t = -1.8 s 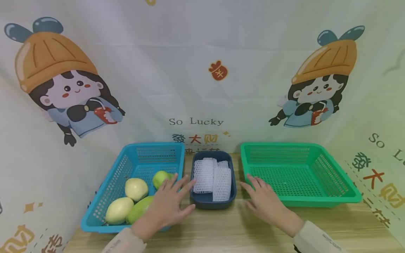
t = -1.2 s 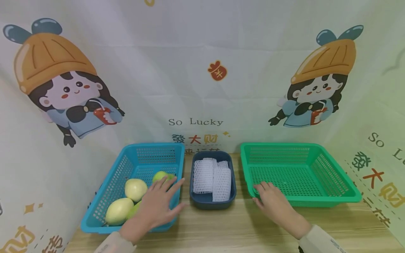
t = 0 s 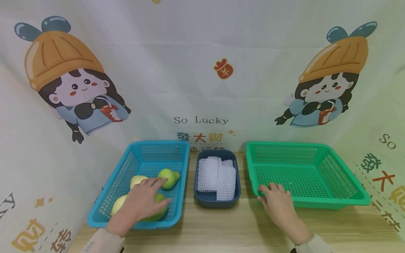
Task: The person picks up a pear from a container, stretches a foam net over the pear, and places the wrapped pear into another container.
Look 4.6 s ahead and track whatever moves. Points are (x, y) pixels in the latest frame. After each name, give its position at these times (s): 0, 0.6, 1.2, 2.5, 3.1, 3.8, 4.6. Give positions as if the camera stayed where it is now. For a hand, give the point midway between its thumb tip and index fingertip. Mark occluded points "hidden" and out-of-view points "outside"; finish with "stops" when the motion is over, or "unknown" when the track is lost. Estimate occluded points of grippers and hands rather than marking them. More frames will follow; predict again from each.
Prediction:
pale yellow round pear: (140, 183) (140, 183) (140, 183) (139, 186) (139, 185) (141, 186) (147, 173)
left hand: (167, 184) (160, 189) (155, 179) (143, 180) (142, 179) (144, 180) (150, 166)

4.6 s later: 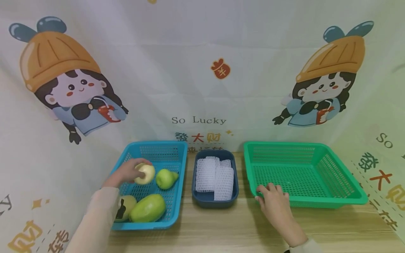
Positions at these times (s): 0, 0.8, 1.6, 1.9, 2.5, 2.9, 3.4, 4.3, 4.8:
pale yellow round pear: (144, 174) (191, 189) (220, 234) (220, 235) (219, 237) (211, 235) (211, 239) stops
left hand: (148, 166) (191, 183) (216, 228) (217, 230) (215, 230) (215, 219) (213, 203) (207, 195) (206, 196)
right hand: (247, 190) (247, 190) (247, 190) (247, 190) (247, 190) (247, 190) (247, 191) (248, 190) (243, 182)

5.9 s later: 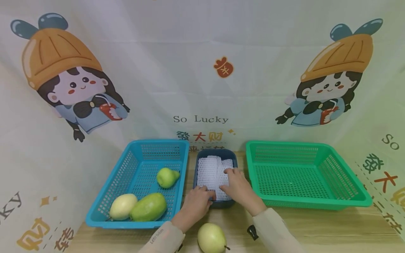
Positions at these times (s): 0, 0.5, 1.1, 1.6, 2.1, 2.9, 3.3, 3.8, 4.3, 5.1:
white foam net sleeve: (225, 183) (225, 183) (225, 184) (225, 184) (226, 182) (230, 176) (233, 175) (234, 186) (236, 202) (248, 208)
right hand: (216, 176) (213, 171) (214, 169) (214, 171) (216, 167) (224, 159) (227, 158) (229, 169) (231, 185) (248, 195)

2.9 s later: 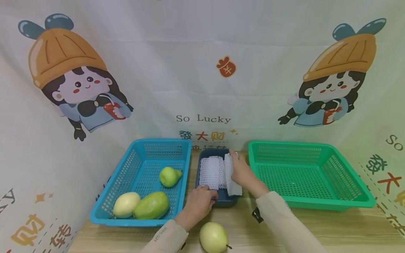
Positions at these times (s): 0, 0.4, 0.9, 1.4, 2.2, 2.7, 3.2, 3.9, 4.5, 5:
pale yellow round pear: (214, 238) (214, 238) (214, 238) (214, 238) (214, 238) (214, 238) (217, 239) (222, 234) (220, 232) (220, 231)
white foam net sleeve: (232, 175) (235, 174) (236, 185) (238, 201) (250, 207) (252, 210) (255, 211) (256, 209) (246, 215) (242, 218)
left hand: (210, 195) (210, 195) (210, 195) (210, 195) (209, 197) (213, 226) (214, 231) (218, 226) stops
right hand: (226, 158) (229, 157) (231, 168) (233, 184) (250, 194) (252, 197) (257, 198) (256, 199) (249, 205) (251, 205)

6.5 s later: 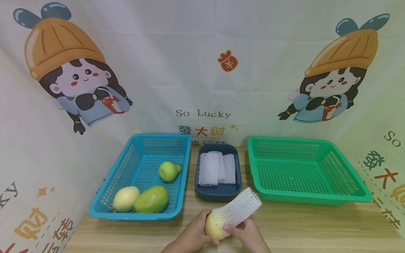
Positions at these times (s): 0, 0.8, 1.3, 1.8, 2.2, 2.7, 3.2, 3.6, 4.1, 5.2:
pale yellow round pear: (218, 225) (217, 224) (224, 224) (227, 227) stops
white foam net sleeve: (237, 210) (231, 216) (231, 214) (230, 220) (230, 220) (232, 219) (231, 220) (231, 220) (230, 223) (227, 223)
left hand: (211, 220) (209, 219) (211, 220) (209, 217) (211, 224) (212, 223) (211, 225) (212, 223) (210, 225) (208, 212)
right hand: (220, 212) (210, 219) (218, 215) (222, 219) (225, 220) (232, 214) (235, 218) (233, 215) (231, 214) (230, 208)

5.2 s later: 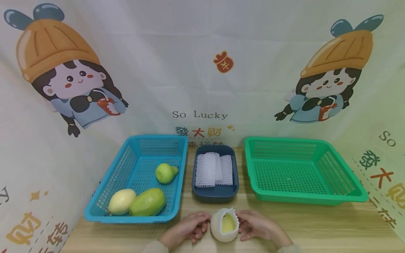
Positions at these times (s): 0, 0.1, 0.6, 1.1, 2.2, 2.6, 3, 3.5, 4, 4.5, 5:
white foam net sleeve: (225, 225) (225, 225) (226, 227) (225, 227) (224, 226) (225, 225) (220, 218) (225, 223) (222, 225) (217, 227) (216, 229)
left hand: (206, 213) (207, 214) (205, 217) (206, 218) (206, 217) (204, 215) (208, 209) (212, 212) (196, 210) (193, 222) (195, 225)
right hand: (227, 209) (226, 209) (226, 209) (227, 211) (230, 208) (230, 204) (230, 206) (230, 212) (225, 214) (220, 216) (219, 216)

